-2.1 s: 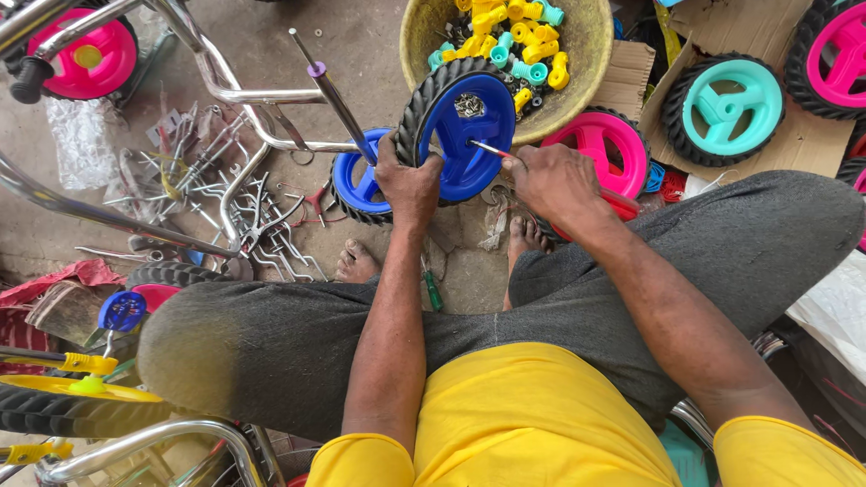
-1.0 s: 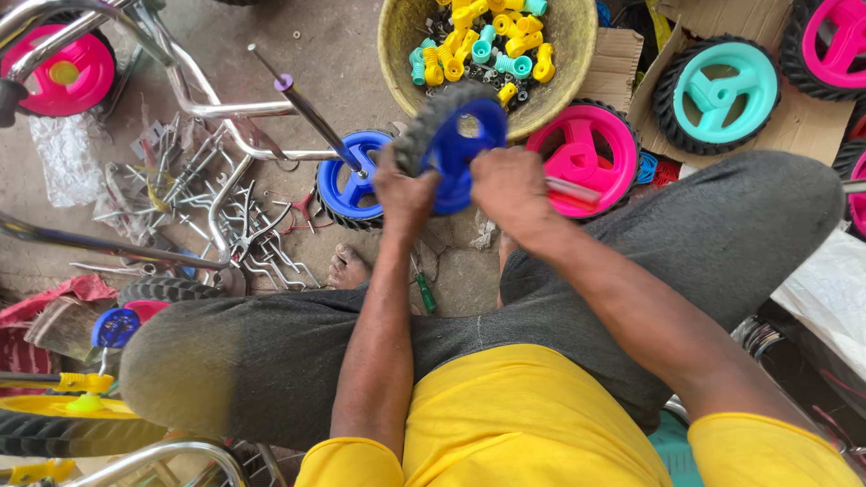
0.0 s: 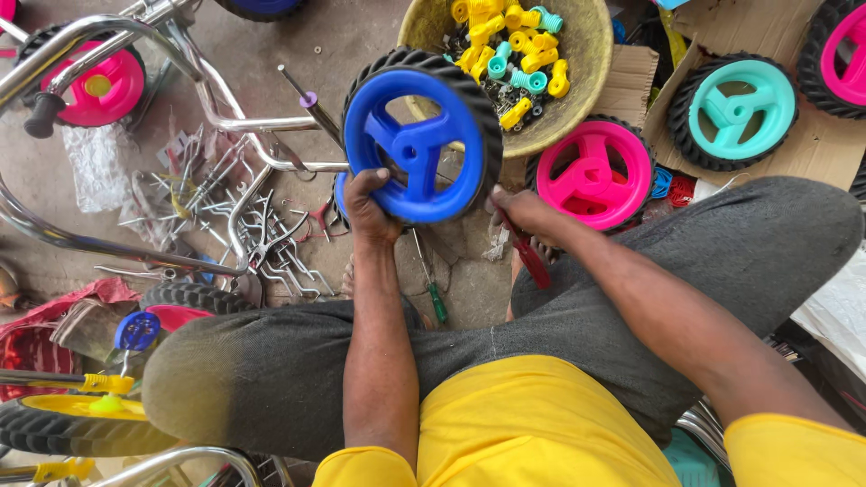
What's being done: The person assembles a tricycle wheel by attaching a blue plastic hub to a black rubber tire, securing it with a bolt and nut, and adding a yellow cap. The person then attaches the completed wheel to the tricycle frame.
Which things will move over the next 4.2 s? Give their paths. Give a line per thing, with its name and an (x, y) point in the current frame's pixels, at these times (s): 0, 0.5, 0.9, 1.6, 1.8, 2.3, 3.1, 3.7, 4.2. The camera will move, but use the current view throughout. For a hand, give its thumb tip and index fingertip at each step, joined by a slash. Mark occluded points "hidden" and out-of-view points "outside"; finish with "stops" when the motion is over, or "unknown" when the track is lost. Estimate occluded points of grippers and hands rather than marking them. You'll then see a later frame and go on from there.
blue wheel with black tire: (419, 139) (369, 162) (379, 154) (434, 135) (441, 139) (445, 146) (460, 155) (320, 139) (480, 246)
red-handled screwdriver: (520, 241) (511, 228) (503, 214) stops
left hand: (382, 170)/(385, 150) (355, 177)/(382, 156) (361, 171)/(383, 138) (394, 174)/(408, 146) (400, 176)/(418, 160) (409, 180)/(413, 156) (415, 177)/(431, 166) (320, 188)/(313, 148) (488, 227)/(473, 209)
right hand: (493, 193)/(500, 221) (416, 157)/(398, 147) (395, 162)/(392, 156) (470, 99)/(442, 95) (480, 109)/(456, 109) (500, 103)/(482, 108) (499, 115)/(490, 125) (555, 59)/(549, 68) (506, 78)/(503, 77)

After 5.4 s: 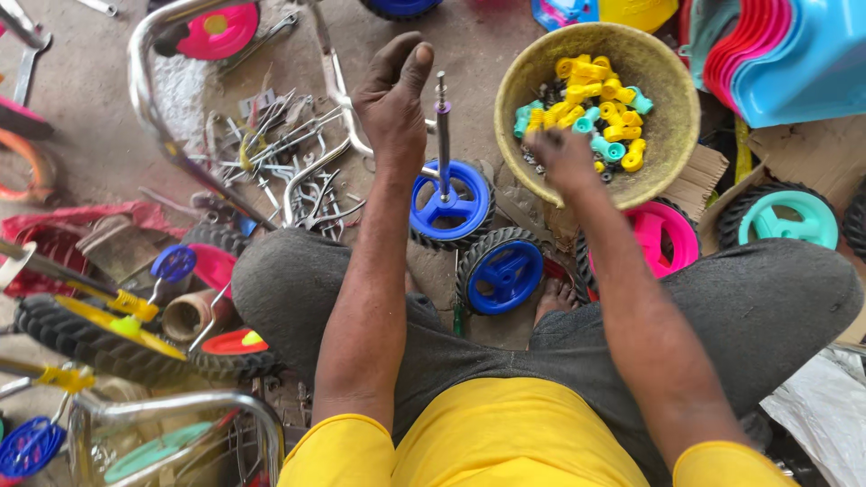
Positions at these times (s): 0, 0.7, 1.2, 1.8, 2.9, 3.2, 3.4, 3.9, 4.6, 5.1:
blue wheel with black tire: (502, 272) (502, 272) (502, 280) (588, 9) (393, 58) (414, 80) (414, 88) (401, 66) (444, 109) (460, 95)
left hand: (418, 59)/(411, 43) (446, 72)/(444, 71) (441, 94)/(442, 87) (430, 103)/(442, 89) (330, 27)/(315, 11) (376, 65)/(378, 23) (368, 72)/(371, 28) (388, 82)/(376, 32) (397, 86)/(394, 38) (412, 85)/(408, 33)
right hand: (523, 132)/(525, 139) (542, 166)/(541, 161) (510, 267)/(513, 238) (616, 70)/outside (442, 148)/(423, 111) (437, 53)/(460, 16) (433, 44)/(448, 15) (441, 54)/(452, 33) (560, 33)/(556, 38) (614, 195)/(617, 191)

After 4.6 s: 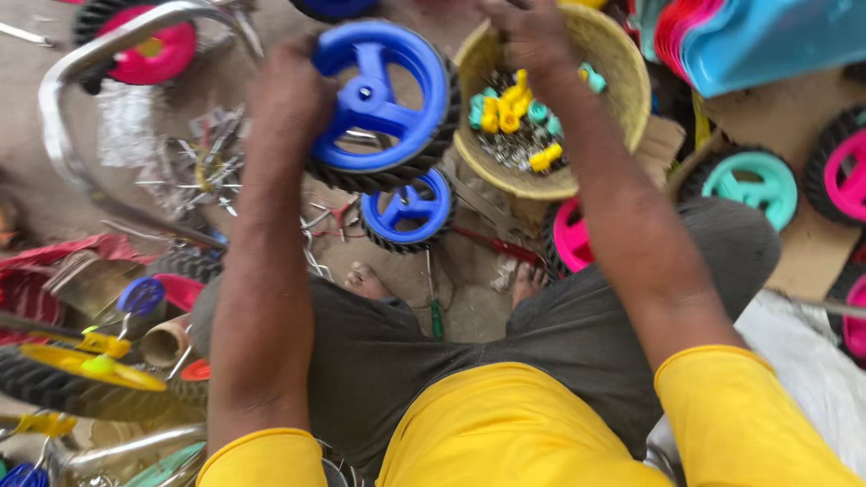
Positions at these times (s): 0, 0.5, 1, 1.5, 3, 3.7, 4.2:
blue wheel with black tire: (372, 103) (383, 94) (386, 92) (360, 106) (352, 110) (355, 124) (352, 125)
small black spacer: hidden hidden hidden (416, 74) (373, 79) (362, 117) (362, 118)
left hand: (330, 82)/(320, 33) (344, 80)/(332, 26) (341, 71)/(333, 33) (315, 72)/(315, 34) (322, 103)/(321, 60) stops
right hand: (491, 11)/(489, 15) (572, 166)/(574, 162) (567, 143)/(565, 129) (428, 98)/(413, 65) (378, 100)/(366, 72) (378, 117)/(359, 96) (378, 121)/(362, 108)

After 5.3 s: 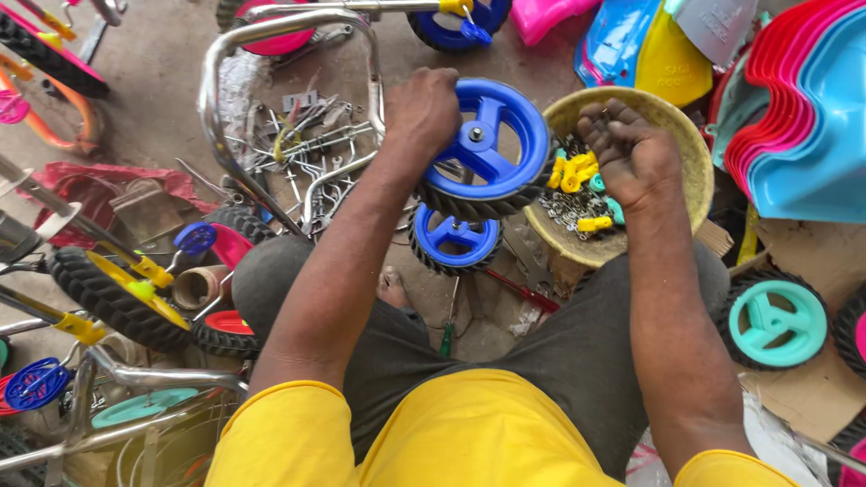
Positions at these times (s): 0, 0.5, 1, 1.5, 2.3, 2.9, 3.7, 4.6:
small metal nut: hidden hidden hidden (568, 62) (488, 95) (469, 124) (470, 130) (474, 134)
left hand: (446, 99)/(454, 85) (440, 105)/(447, 89) (440, 108)/(448, 85) (439, 100)/(447, 89) (437, 111)/(444, 83) (440, 107)/(447, 79) (445, 107)/(450, 91) (468, 138)/(470, 127)
right hand: (613, 123)/(608, 104) (591, 137)/(585, 119) (578, 218)/(562, 223) (566, 77)/(564, 59) (485, 102)/(488, 91) (478, 127)/(480, 118) (477, 142)/(478, 136) (486, 143)/(485, 130)

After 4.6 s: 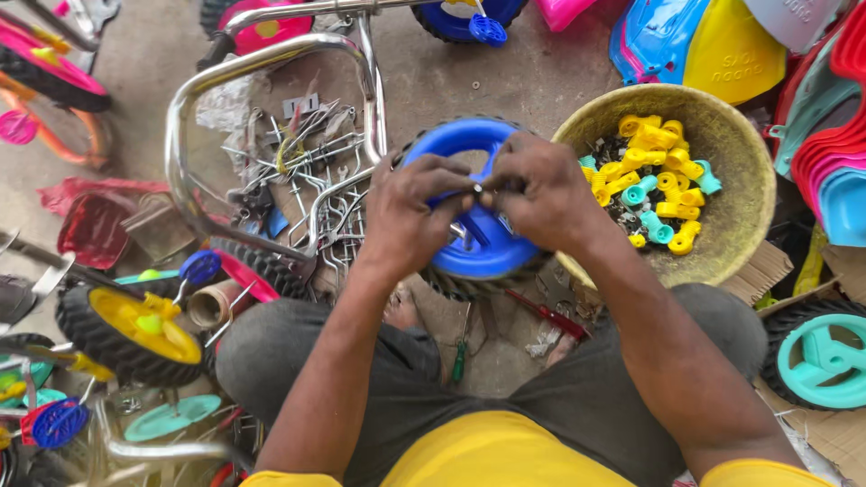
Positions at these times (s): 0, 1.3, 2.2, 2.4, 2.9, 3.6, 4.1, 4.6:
right hand: (493, 197)/(491, 183) (480, 205)/(477, 195) (477, 211)/(480, 204) (479, 209)/(481, 204) (473, 213)/(471, 203) (515, 195)/(508, 173) (513, 186)/(503, 162) (508, 181)/(496, 172)

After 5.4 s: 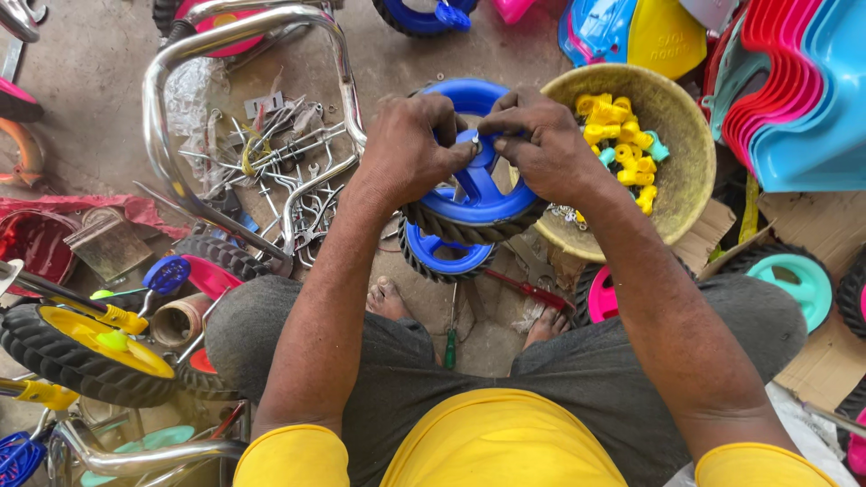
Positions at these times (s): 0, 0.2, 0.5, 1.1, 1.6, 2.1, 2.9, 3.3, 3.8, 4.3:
blue wheel with black tire: (472, 157) (473, 154) (477, 154) (481, 154) (481, 151) (478, 158) (479, 162) (483, 168) (480, 171) (510, 207)
small metal nut: (476, 139) (475, 138) (478, 138) (484, 139) (486, 137) (483, 142) hidden hidden hidden (504, 192)
left hand: (471, 148)/(446, 141) (473, 149)/(447, 141) (466, 146)/(445, 135) (480, 150)/(483, 123) (479, 143)/(464, 137) (457, 153)/(472, 131) (464, 160)/(476, 141) (464, 163)/(477, 140) (467, 163)/(479, 142) (480, 149)/(496, 117)
right hand: (496, 146)/(481, 127) (494, 137)/(480, 128) (497, 149)/(460, 134) (520, 118)/(511, 106) (507, 121)/(499, 106) (503, 138)/(480, 129) (482, 141)/(506, 132) (497, 155)/(502, 135) (492, 148)/(504, 140) (604, 188)/(604, 180)

